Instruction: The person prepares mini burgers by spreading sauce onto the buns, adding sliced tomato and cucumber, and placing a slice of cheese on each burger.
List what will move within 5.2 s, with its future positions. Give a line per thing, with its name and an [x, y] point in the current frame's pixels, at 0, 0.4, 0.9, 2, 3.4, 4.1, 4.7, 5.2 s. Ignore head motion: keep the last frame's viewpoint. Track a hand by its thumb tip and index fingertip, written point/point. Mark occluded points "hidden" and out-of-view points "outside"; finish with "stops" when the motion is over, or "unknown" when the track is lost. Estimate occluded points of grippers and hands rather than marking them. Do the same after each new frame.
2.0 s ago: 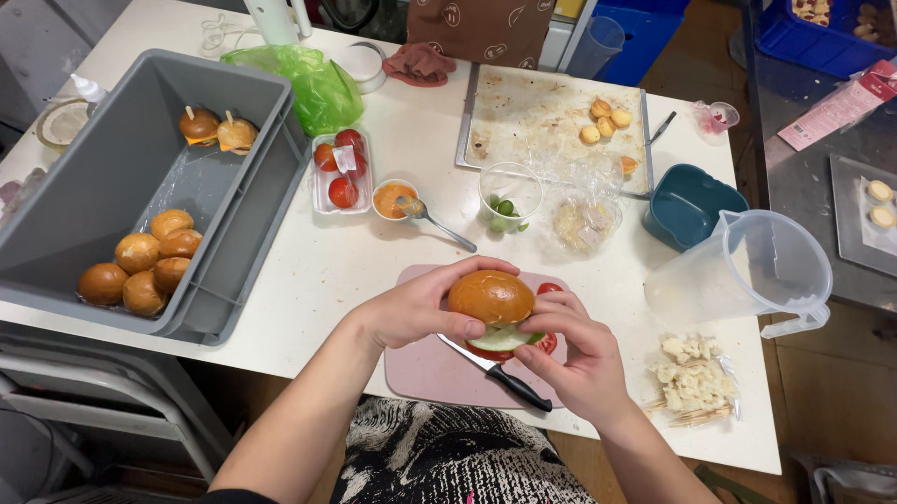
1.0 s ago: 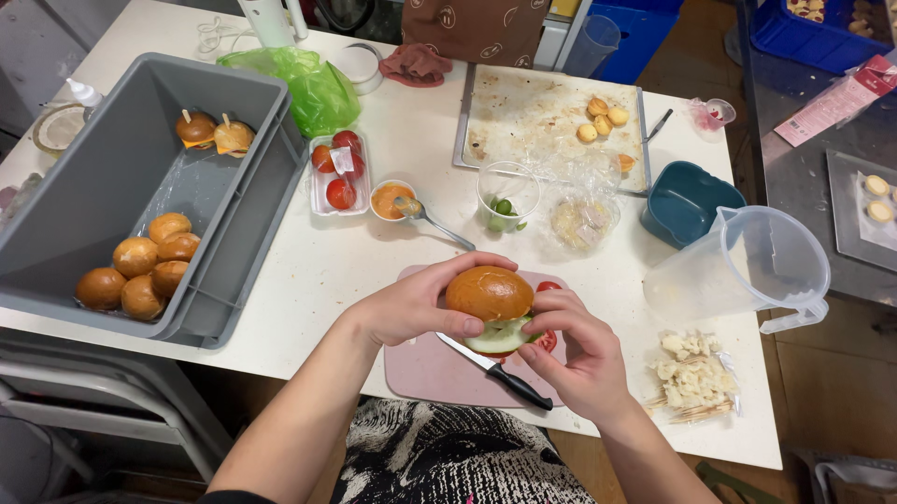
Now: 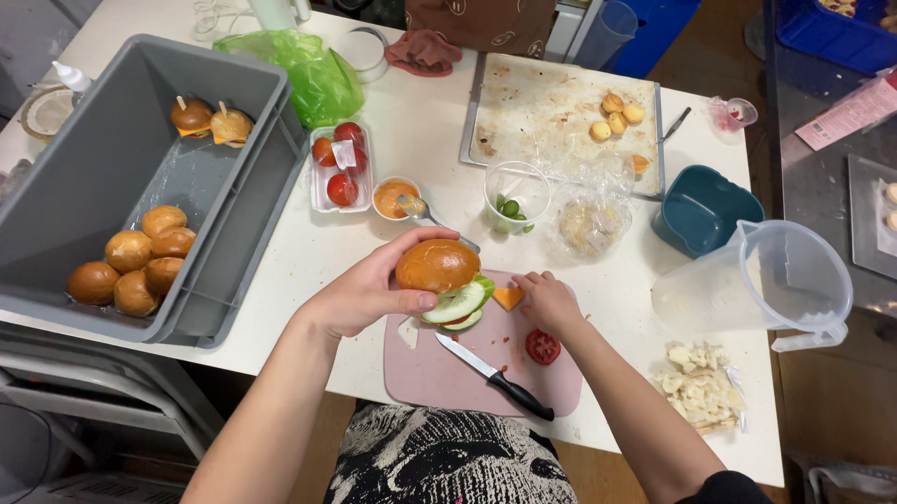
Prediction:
mini burger: [440, 276] [440, 273] [450, 268] [469, 275] [482, 280] [481, 281] [481, 281] [483, 293]
orange cheese slice: [507, 297] [507, 300] [509, 296] [486, 306] [493, 313] [497, 321] stops
left hand: [435, 304]/[454, 235] [436, 302]/[455, 236] [444, 294]/[461, 231] [460, 288]/[487, 240] [479, 305]/[500, 245] [477, 306]/[496, 244] [474, 311]/[498, 248] [475, 302]/[502, 255]
right hand: [527, 312]/[514, 280] [525, 311]/[516, 296] [514, 293]/[516, 292] [502, 307]/[510, 290] [498, 346]/[505, 309] [489, 359]/[505, 301] [488, 355]/[500, 305] [497, 340]/[530, 300]

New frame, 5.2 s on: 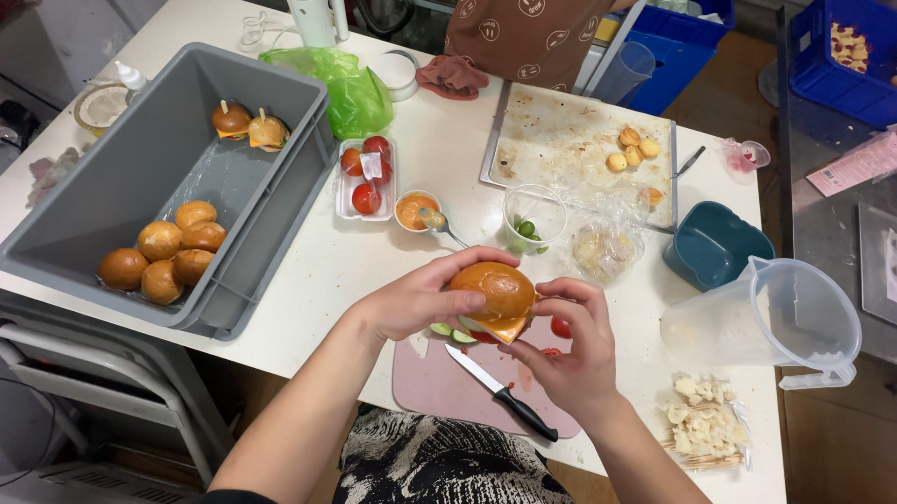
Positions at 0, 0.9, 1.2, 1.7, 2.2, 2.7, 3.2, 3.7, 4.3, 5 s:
mini burger: [492, 297] [500, 295] [502, 297] [501, 306] [505, 311] [508, 313] [510, 331] [515, 315] [496, 344] [519, 346]
orange cheese slice: [502, 329] [503, 324] [498, 327] [490, 337] [500, 343] [515, 350] [515, 372] [519, 354] [488, 371] [518, 362]
left hand: [485, 302]/[514, 263] [499, 285]/[522, 259] [503, 283]/[522, 264] [477, 366]/[525, 268] [484, 366]/[528, 270] [487, 329]/[527, 273] [500, 326]/[533, 296] [492, 345]/[518, 276] [503, 396]/[492, 297] [505, 350]/[499, 285]
right hand: [501, 345]/[537, 308] [518, 334]/[524, 319] [518, 334]/[524, 324] [512, 353]/[522, 340] [512, 358]/[520, 345] [525, 373]/[548, 360] [507, 383]/[560, 308] [514, 353]/[535, 304] [486, 385]/[521, 327] [499, 383]/[539, 326]

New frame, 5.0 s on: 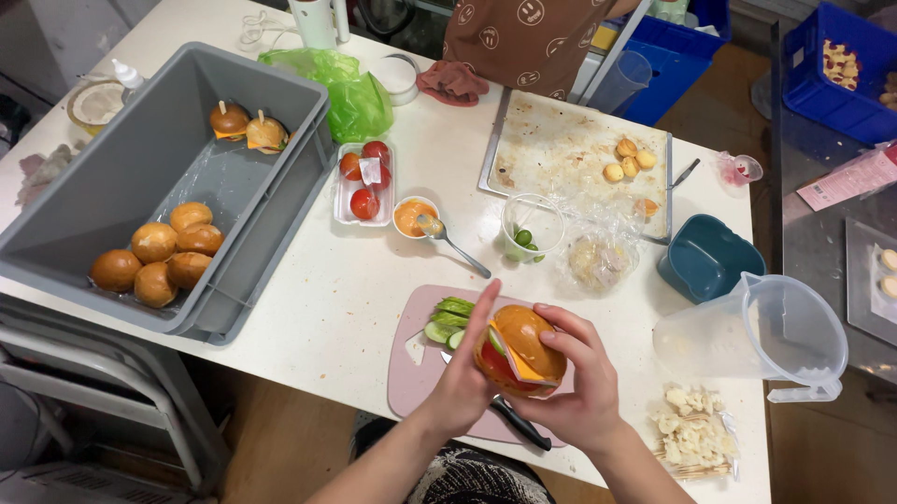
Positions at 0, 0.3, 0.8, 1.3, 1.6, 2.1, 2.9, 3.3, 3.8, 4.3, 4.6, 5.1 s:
mini burger: [521, 351] [506, 341] [473, 342] [417, 342] [437, 335] [536, 355] [555, 356] [557, 357] [562, 355] [560, 359] stops
orange cheese slice: [520, 367] [494, 365] [447, 367] [384, 369] [402, 357] [514, 374] [543, 383] [547, 385] [553, 384] [552, 385] [557, 389] [560, 392]
wooden skewer: hidden hidden hidden hidden [622, 425] [655, 374] [629, 365] [623, 366] [614, 363] [604, 365] stops
left hand: [508, 356]/[500, 287] [429, 319]/[506, 300] [396, 316]/[473, 307] [354, 313]/[419, 311] [379, 297]/[442, 304] [491, 311]/[539, 327] [516, 306]/[563, 321] [520, 307]/[564, 321] [528, 306]/[570, 318] [529, 309]/[570, 324] [537, 313]/[572, 328] [538, 316]/[574, 331]
right hand: [500, 387]/[543, 333] [489, 371]/[522, 331] [505, 405]/[532, 335] [631, 403]/[635, 395] [633, 442]/[635, 441] [690, 400]/[684, 391] [675, 371]/[665, 342] [661, 372]/[650, 343] [630, 371]/[614, 333] [612, 374]/[596, 329] [608, 375]/[593, 327] [596, 376]/[584, 330]

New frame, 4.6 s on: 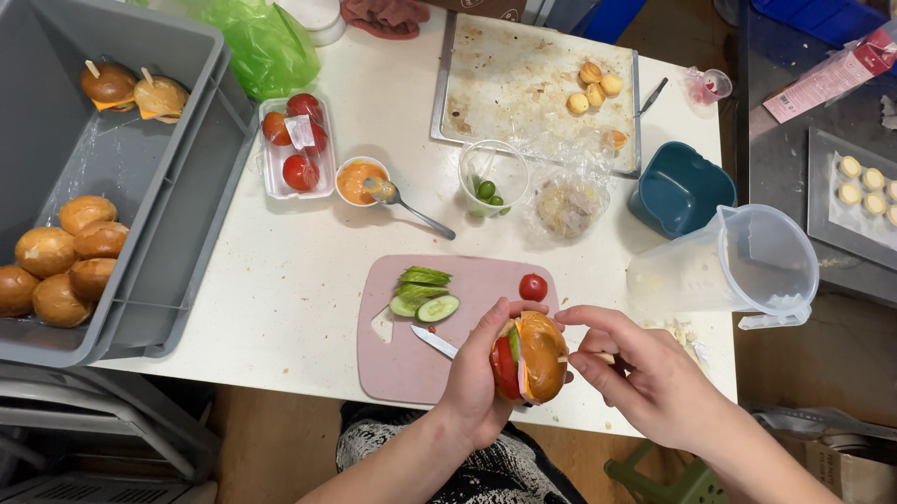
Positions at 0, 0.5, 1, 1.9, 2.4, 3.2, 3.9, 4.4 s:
mini burger: [530, 357] [532, 360] [481, 338] [220, 279] [67, 156] [130, 137] stops
orange cheese slice: [527, 379] [530, 382] [471, 360] [216, 311] [179, 231] [146, 160] [97, 142] [97, 142]
wooden skewer: [572, 358] [578, 360] [514, 331] hidden hidden [122, 126] [89, 113] [89, 113]
left hand: [499, 302]/[538, 313] [501, 306]/[540, 316] [443, 295]/[490, 294] [207, 269]/[243, 254] [30, 148]/[74, 148] [113, 123]/[134, 143] [49, 148]/[65, 147] [229, 263]/[234, 232]
right hand: [578, 364]/[560, 315] [566, 365]/[551, 317] [550, 362]/[540, 298] [226, 332]/[194, 235] [316, 301]/[334, 222] [288, 281]/[303, 243] [284, 290]/[297, 263] [404, 376]/[418, 354]

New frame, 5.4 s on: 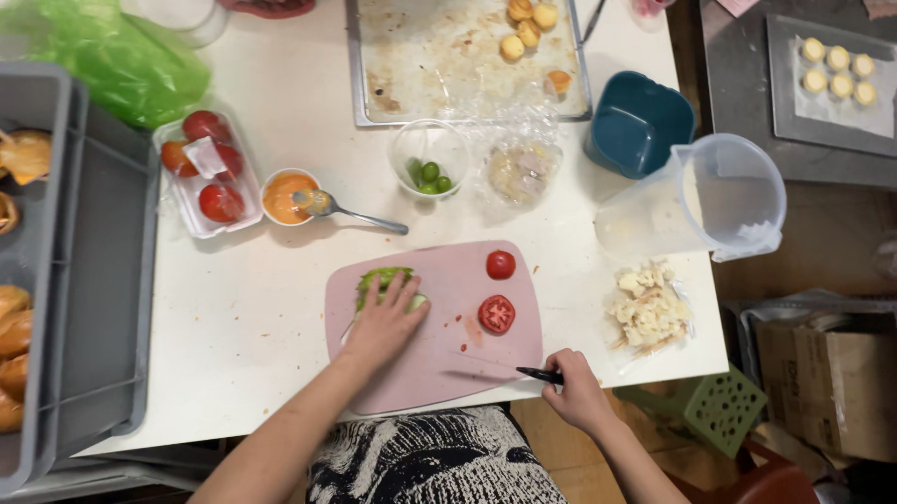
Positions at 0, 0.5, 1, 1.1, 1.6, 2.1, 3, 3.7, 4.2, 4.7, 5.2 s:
black-handled knife: [519, 370] [564, 335] [571, 339] [570, 338] [568, 336] [535, 310] stops
metal spoon: [341, 211] [341, 211] [341, 211] [341, 211] [341, 211] [341, 211] [341, 211] [341, 211] [353, 219] [339, 217] [367, 220]
stacked tomato slices: [496, 314] [503, 317] [505, 308] [506, 308] [508, 313] [508, 328] stops
cucumber slices: [409, 301] [382, 269] stops
left hand: [405, 320]/[422, 298] [510, 338]/[503, 296] [512, 320]/[503, 294] [515, 316]/[506, 292] [506, 305]/[504, 303] [423, 389]/[416, 362] [382, 496]/[370, 476] [337, 423]/[314, 399] [304, 310]/[301, 296] [292, 222]/[311, 235] [284, 219]/[306, 230]
right hand: [551, 386]/[551, 369] [583, 372]/[587, 357] [585, 375]/[590, 361] [584, 375]/[590, 361] [586, 374]/[590, 358] [567, 350]/[568, 324] [498, 472]/[495, 436] [440, 332]/[438, 312] [378, 237]/[382, 231] [363, 229]/[371, 252] [390, 226]/[401, 246]

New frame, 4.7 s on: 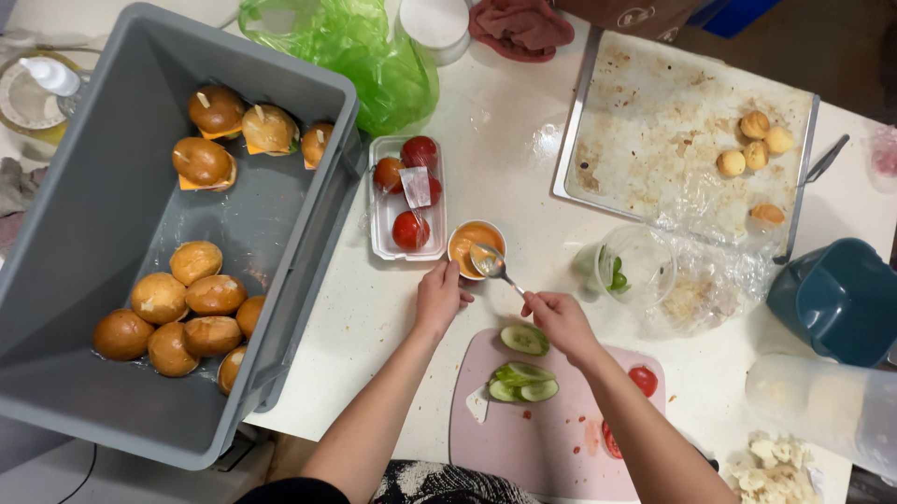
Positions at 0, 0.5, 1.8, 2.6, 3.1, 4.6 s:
metal spoon: [506, 277] [538, 295] [524, 276] [518, 273] [539, 288] [539, 288]
left hand: [455, 261]/[464, 275] [451, 257]/[464, 272] [450, 272]/[457, 270] [449, 332]/[457, 321] [492, 391]/[534, 381] [555, 479]/[546, 434]
right hand: [526, 297]/[524, 320] [558, 308]/[558, 328] [554, 301]/[546, 302] [548, 310]/[549, 289] [597, 493]/[597, 464] outside/[601, 485]

